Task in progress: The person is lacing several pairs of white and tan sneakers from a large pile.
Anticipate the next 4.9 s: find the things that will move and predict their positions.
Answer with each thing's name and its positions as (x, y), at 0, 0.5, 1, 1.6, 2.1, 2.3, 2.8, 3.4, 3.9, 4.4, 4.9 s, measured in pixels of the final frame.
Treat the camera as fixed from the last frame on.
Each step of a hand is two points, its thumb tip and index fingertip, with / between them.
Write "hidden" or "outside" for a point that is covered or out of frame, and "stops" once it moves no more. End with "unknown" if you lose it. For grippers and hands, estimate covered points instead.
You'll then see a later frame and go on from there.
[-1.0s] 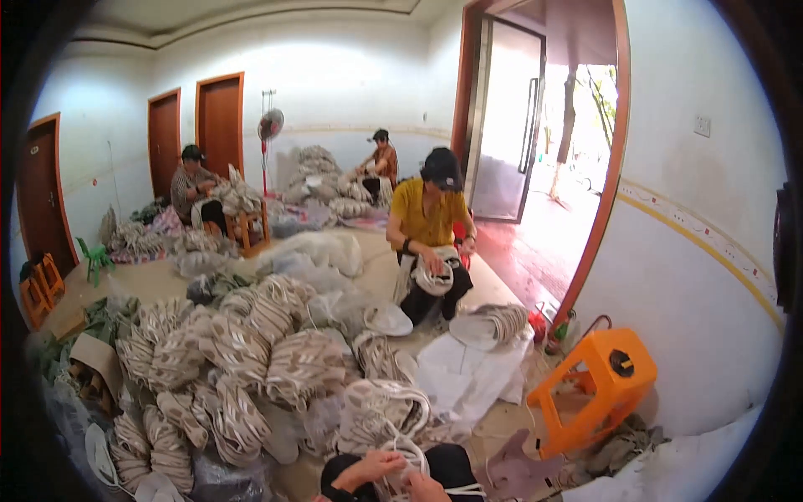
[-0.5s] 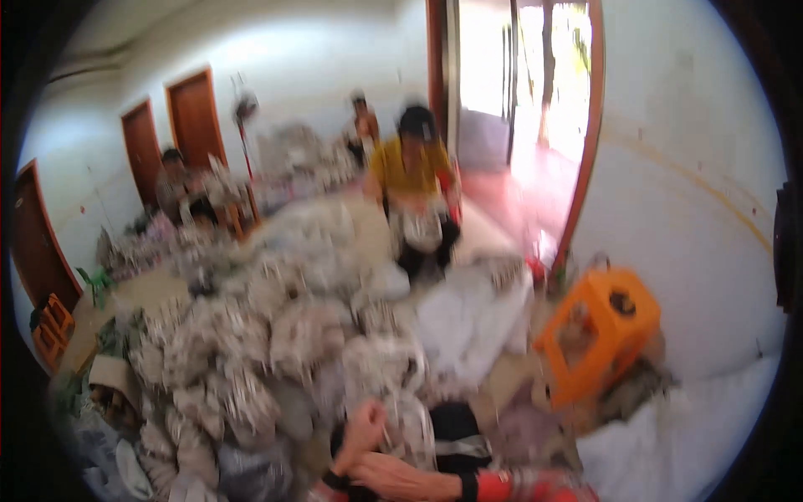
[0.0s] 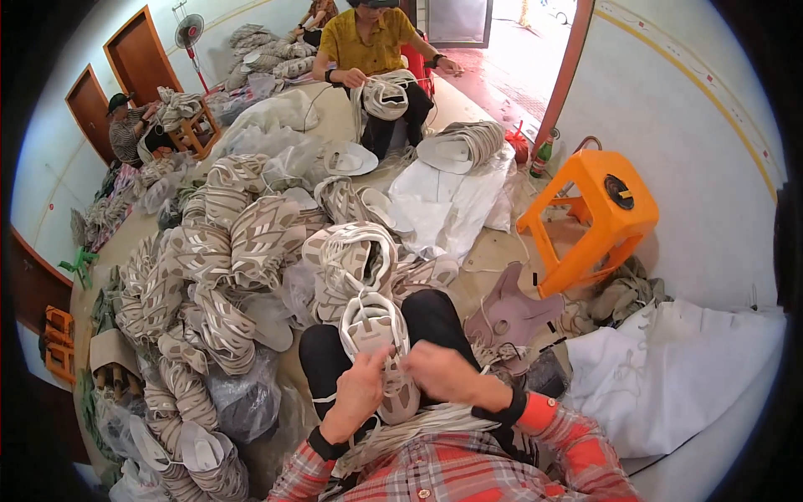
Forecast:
white and tan sneaker: (381, 353) (385, 351) (377, 346) (384, 343) (391, 341) (394, 339) (385, 346) (379, 332) (373, 318) (376, 330) (379, 340)
flat white shoelace: (389, 361) (382, 367) (310, 365) (328, 370) (346, 374) (354, 376) (366, 366) hidden hidden (550, 233) (496, 327)
left hand: (375, 372)/(388, 349) (372, 361)/(377, 356) (250, 379)/(250, 376) (218, 397)/(216, 393) (267, 354)/(272, 353) (334, 350)/(337, 348) (362, 367)/(359, 367) (365, 344)/(361, 351) (300, 391)/(309, 387) (358, 358)/(354, 340) (458, 371)/(464, 357)
right hand: (412, 379)/(401, 371) (404, 365)/(400, 359) (382, 344)/(389, 340) (352, 370)/(364, 365) (334, 356)/(329, 347) (362, 447)/(351, 441) (380, 352)/(378, 348) (367, 344)/(373, 347) (370, 324)/(367, 323) (579, 217)/(578, 217) (563, 251)/(562, 251)

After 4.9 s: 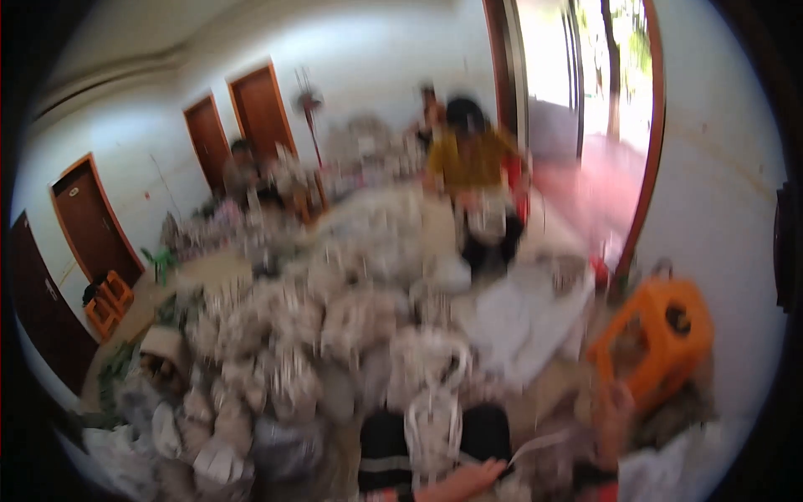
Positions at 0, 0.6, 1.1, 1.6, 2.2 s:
flat white shoelace: (533, 447) (445, 461) (448, 457) (432, 449) (367, 424)
left hand: (491, 477)/(499, 467) (439, 448)/(441, 443) (444, 439)/(446, 434) (413, 429)/(411, 431) (248, 388)/(250, 390)
right hand: (606, 389)/(605, 388) (461, 452)/(462, 447) (458, 447)/(460, 442) (461, 470)/(465, 468) (459, 429)/(455, 421)

